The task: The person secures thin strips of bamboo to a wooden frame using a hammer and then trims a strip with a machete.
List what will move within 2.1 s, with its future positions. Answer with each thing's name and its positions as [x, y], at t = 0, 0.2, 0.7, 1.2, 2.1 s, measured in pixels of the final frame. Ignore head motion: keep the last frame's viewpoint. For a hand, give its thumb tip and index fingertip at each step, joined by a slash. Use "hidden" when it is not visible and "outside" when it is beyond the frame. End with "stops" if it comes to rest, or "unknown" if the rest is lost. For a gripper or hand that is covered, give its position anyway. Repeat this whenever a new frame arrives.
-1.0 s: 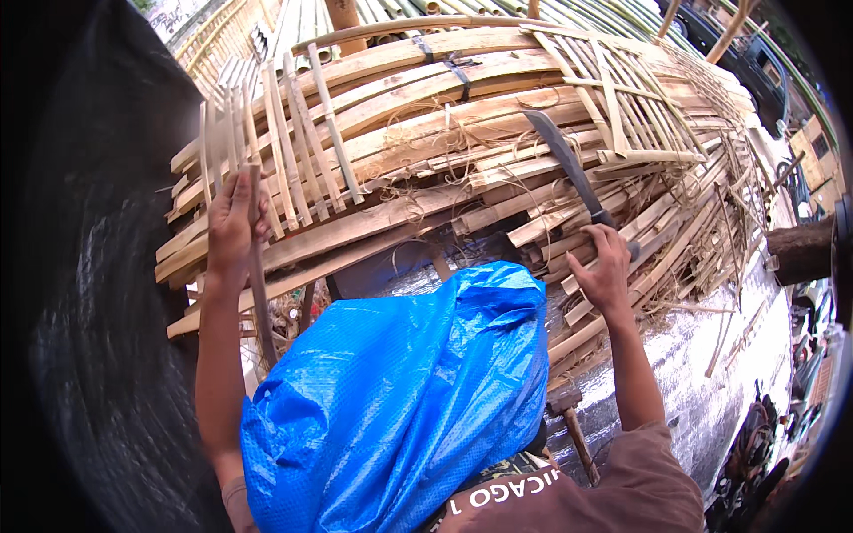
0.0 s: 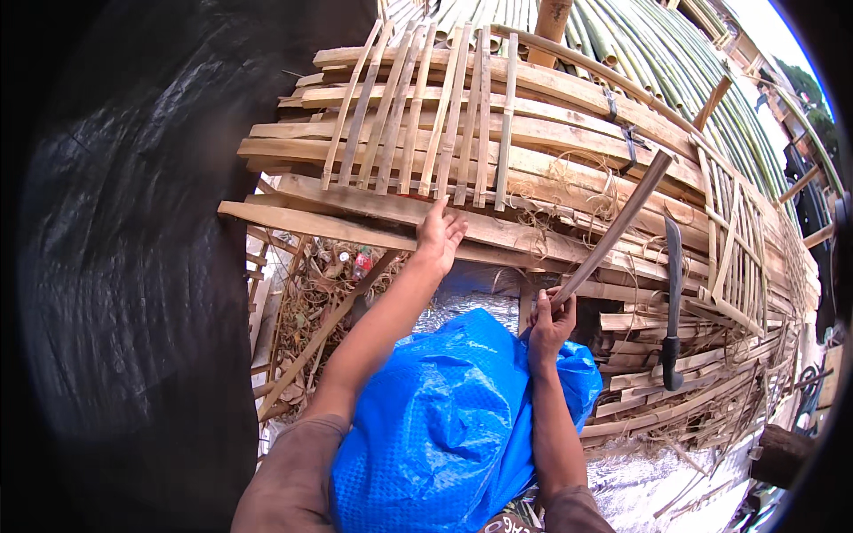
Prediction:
long flat bamboo strip: [602, 243] [588, 235] [587, 236] [507, 199] [527, 209]
comb-like frame of bamboo slats: [424, 115] [420, 113] [375, 100] [329, 120] [321, 132]
left hand: [441, 196]/[444, 207] [434, 175]/[437, 185] [347, 127]/[365, 125] [248, 139]/[277, 132] [243, 143]/[280, 136]
right hand: [545, 292]/[549, 293] [536, 294]/[540, 294] [535, 294]/[538, 292] [489, 212]/[507, 198] [381, 207]/[388, 131]

